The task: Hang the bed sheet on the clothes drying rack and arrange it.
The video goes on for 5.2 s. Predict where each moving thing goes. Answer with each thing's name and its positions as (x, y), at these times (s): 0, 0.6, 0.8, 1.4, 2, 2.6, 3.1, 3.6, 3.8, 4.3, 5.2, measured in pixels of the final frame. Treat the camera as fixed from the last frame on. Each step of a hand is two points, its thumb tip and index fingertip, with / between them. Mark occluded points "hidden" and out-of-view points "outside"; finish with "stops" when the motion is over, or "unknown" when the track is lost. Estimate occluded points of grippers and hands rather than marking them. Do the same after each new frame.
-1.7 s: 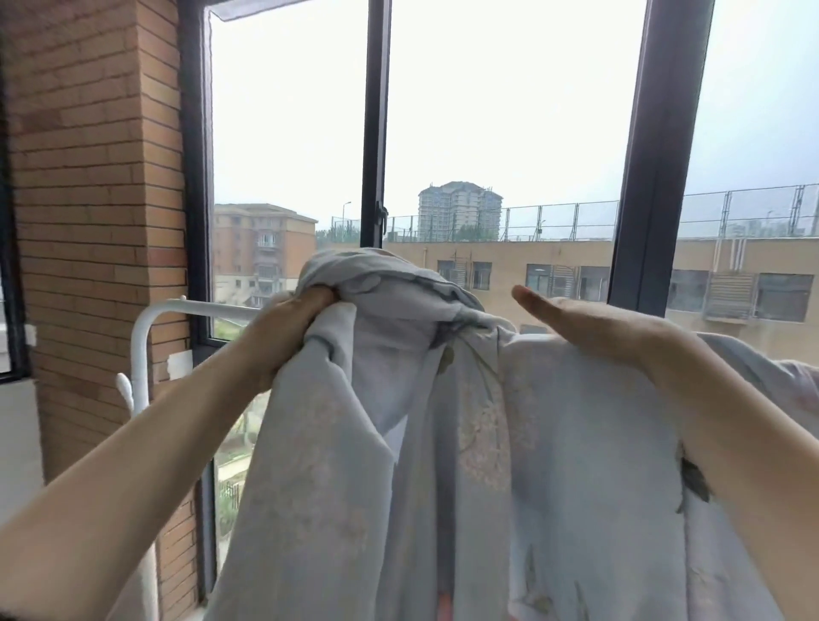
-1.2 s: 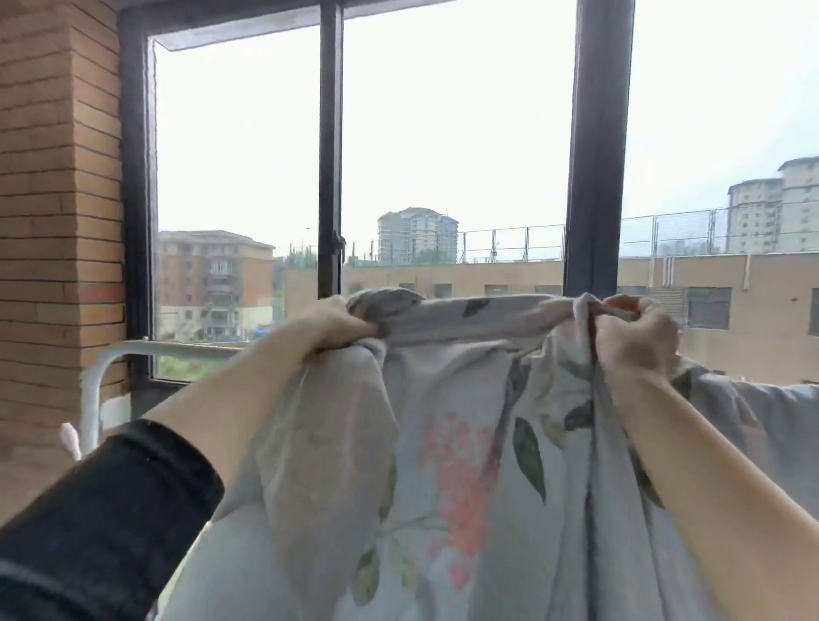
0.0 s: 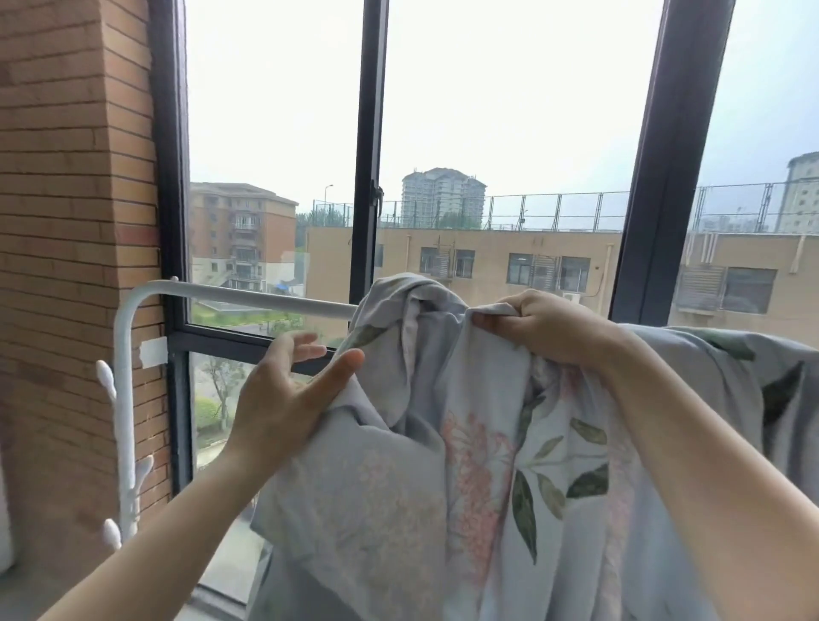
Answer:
light blue floral bed sheet: (525, 461) (516, 463) (513, 466) (441, 444) (469, 431) (476, 449) (433, 436) (449, 432) (443, 440) (244, 552) (244, 552)
left hand: (353, 357)/(324, 331) (439, 527)/(391, 433) (381, 487)/(367, 479) (312, 225)/(311, 234) (371, 280)/(362, 278) (315, 411)/(293, 342) (306, 213)/(298, 224) (296, 265)/(286, 264) (267, 290)/(256, 301) (229, 258)/(232, 249) outside
right hand: (465, 310)/(472, 339) (468, 312)/(485, 347) (471, 314)/(486, 347) (471, 319)/(482, 347) (393, 333)/(386, 254) (403, 336)/(381, 307) (413, 332)/(402, 321) (402, 307)/(423, 331) (382, 294)/(407, 324) (299, 304)/(311, 283) outside

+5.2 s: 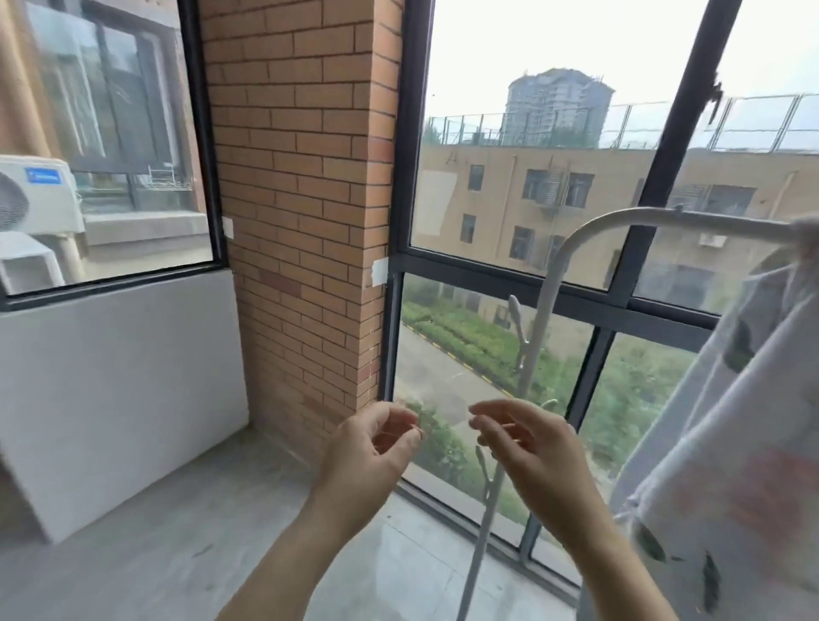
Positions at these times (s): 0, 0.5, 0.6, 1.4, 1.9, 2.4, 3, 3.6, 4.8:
light blue floral bed sheet: (736, 474) (736, 474) (736, 474) (736, 474) (736, 474) (736, 474) (736, 474) (736, 474) outside
left hand: (416, 432)/(420, 424) (276, 429)/(279, 421) (284, 404)/(288, 398) (368, 318)/(371, 316) (455, 318)/(459, 316) (515, 326)/(517, 325) (600, 354)/(602, 353) (729, 407)/(736, 407) outside
right hand: (474, 424)/(466, 415) (344, 433)/(336, 426) (347, 410)/(340, 405) (395, 334)/(392, 329) (478, 333)/(475, 327) (533, 344)/(531, 335) (612, 372)/(614, 365) (745, 421)/(754, 416) outside

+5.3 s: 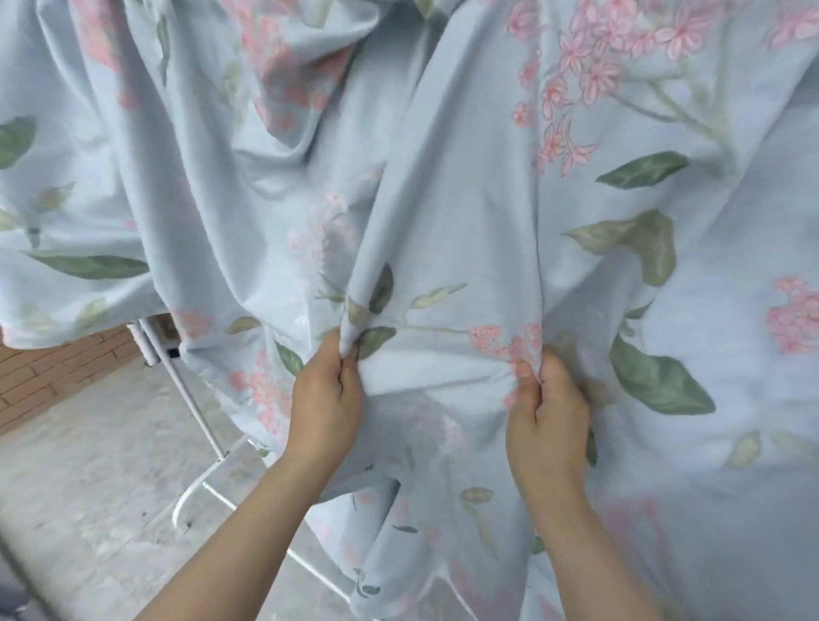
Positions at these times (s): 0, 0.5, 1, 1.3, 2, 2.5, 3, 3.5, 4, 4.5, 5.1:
light blue floral bed sheet: (448, 256) (462, 288) (474, 325) (476, 346) (479, 373) (479, 368) (476, 402) (477, 409) (473, 410) (472, 409) (477, 398)
left hand: (347, 347)/(356, 367) (368, 371)/(373, 382) (386, 395)/(394, 393) (399, 399)/(403, 406) (416, 412)/(420, 411) (403, 441)/(406, 450) (409, 475)/(410, 488) (409, 490)/(409, 498) (408, 498)/(407, 504) (410, 503)/(410, 508) (417, 483)/(418, 489)
right hand: (525, 370)/(514, 363) (509, 421)/(525, 395) (515, 450)/(531, 431) (515, 440)/(528, 427) (517, 452)/(527, 436) (515, 488)/(525, 471) (517, 528)/(525, 513) (508, 533)/(518, 516) (498, 534)/(510, 513) (495, 532)/(505, 515) (505, 518)/(506, 511)

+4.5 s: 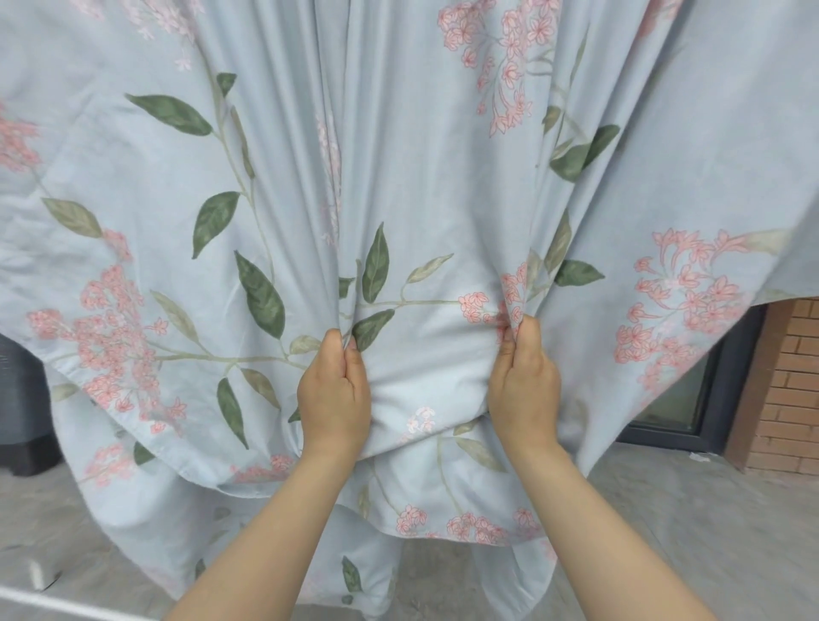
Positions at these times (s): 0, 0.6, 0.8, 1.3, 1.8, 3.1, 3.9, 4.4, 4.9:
light blue floral bed sheet: (409, 269) (410, 274) (397, 268) (450, 288) (462, 282) (567, 280) (684, 25) outside outside
left hand: (346, 345)/(347, 364) (351, 351)/(355, 365) (409, 374)/(392, 331) (487, 362)/(454, 313) (689, 349)/(584, 265) (591, 334)/(581, 307) unknown
right hand: (508, 333)/(510, 322) (509, 346)/(506, 344) (506, 364)/(494, 353) (635, 390)/(661, 326) (737, 382)/(785, 330) (640, 333)/(671, 310) unknown

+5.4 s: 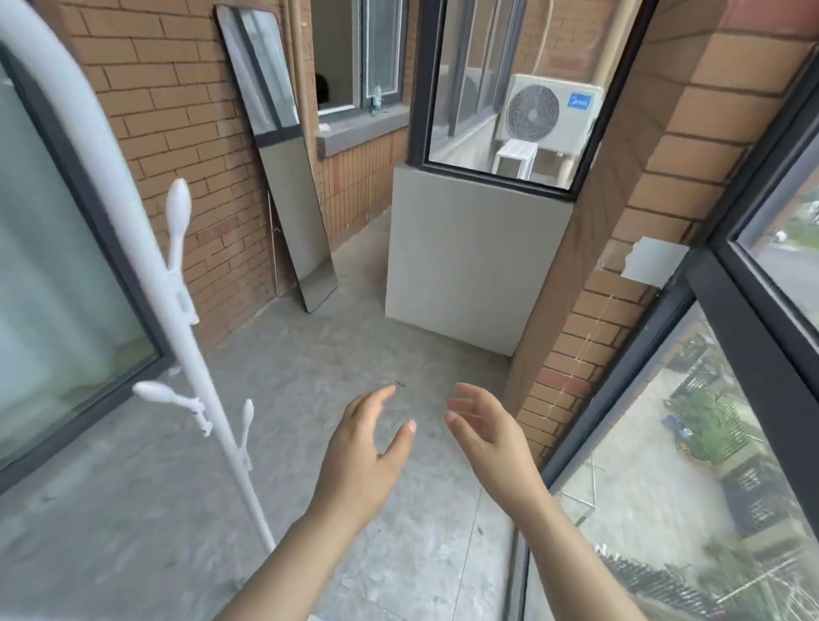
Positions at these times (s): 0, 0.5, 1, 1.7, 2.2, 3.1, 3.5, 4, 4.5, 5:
left hand: (407, 420)/(393, 383) (396, 319)/(379, 299) (326, 295)/(307, 280) (278, 297)/(256, 293) (285, 414)/(266, 411) outside outside outside outside outside
right hand: (449, 412)/(452, 385) (413, 308)/(407, 294) (342, 284)/(333, 270) (268, 278)/(247, 273) (272, 345)/(261, 347) outside outside outside outside outside

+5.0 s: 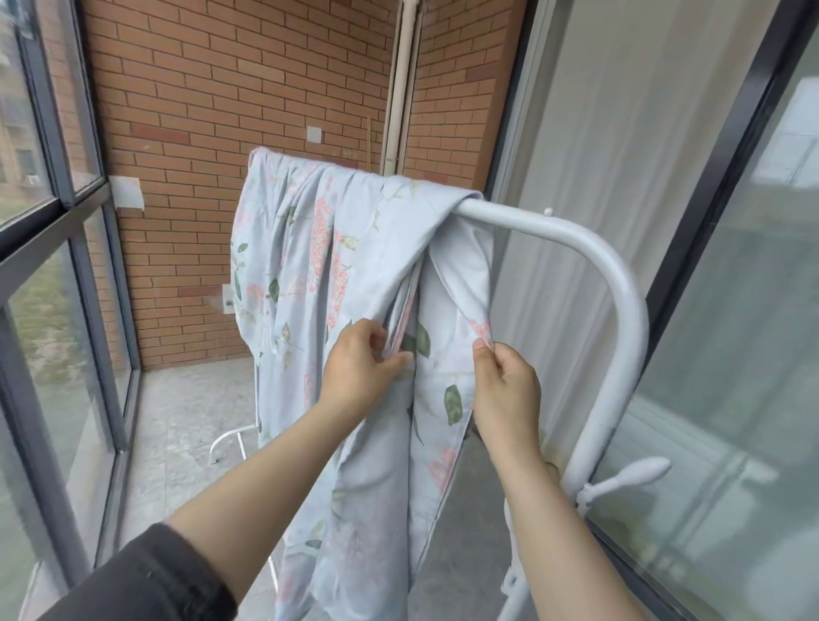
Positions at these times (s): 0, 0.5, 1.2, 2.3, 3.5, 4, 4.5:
light blue floral bed sheet: (358, 333) (349, 352) (352, 351) (346, 386) (379, 424) (382, 428) (382, 455)
left hand: (406, 351)/(386, 342) (349, 400)/(340, 413) (309, 459)/(303, 469) (328, 583)/(317, 602) outside outside outside
right hand: (480, 339)/(491, 378) (440, 390)/(438, 392) (427, 423)/(438, 424) (446, 574)/(452, 579) outside outside outside

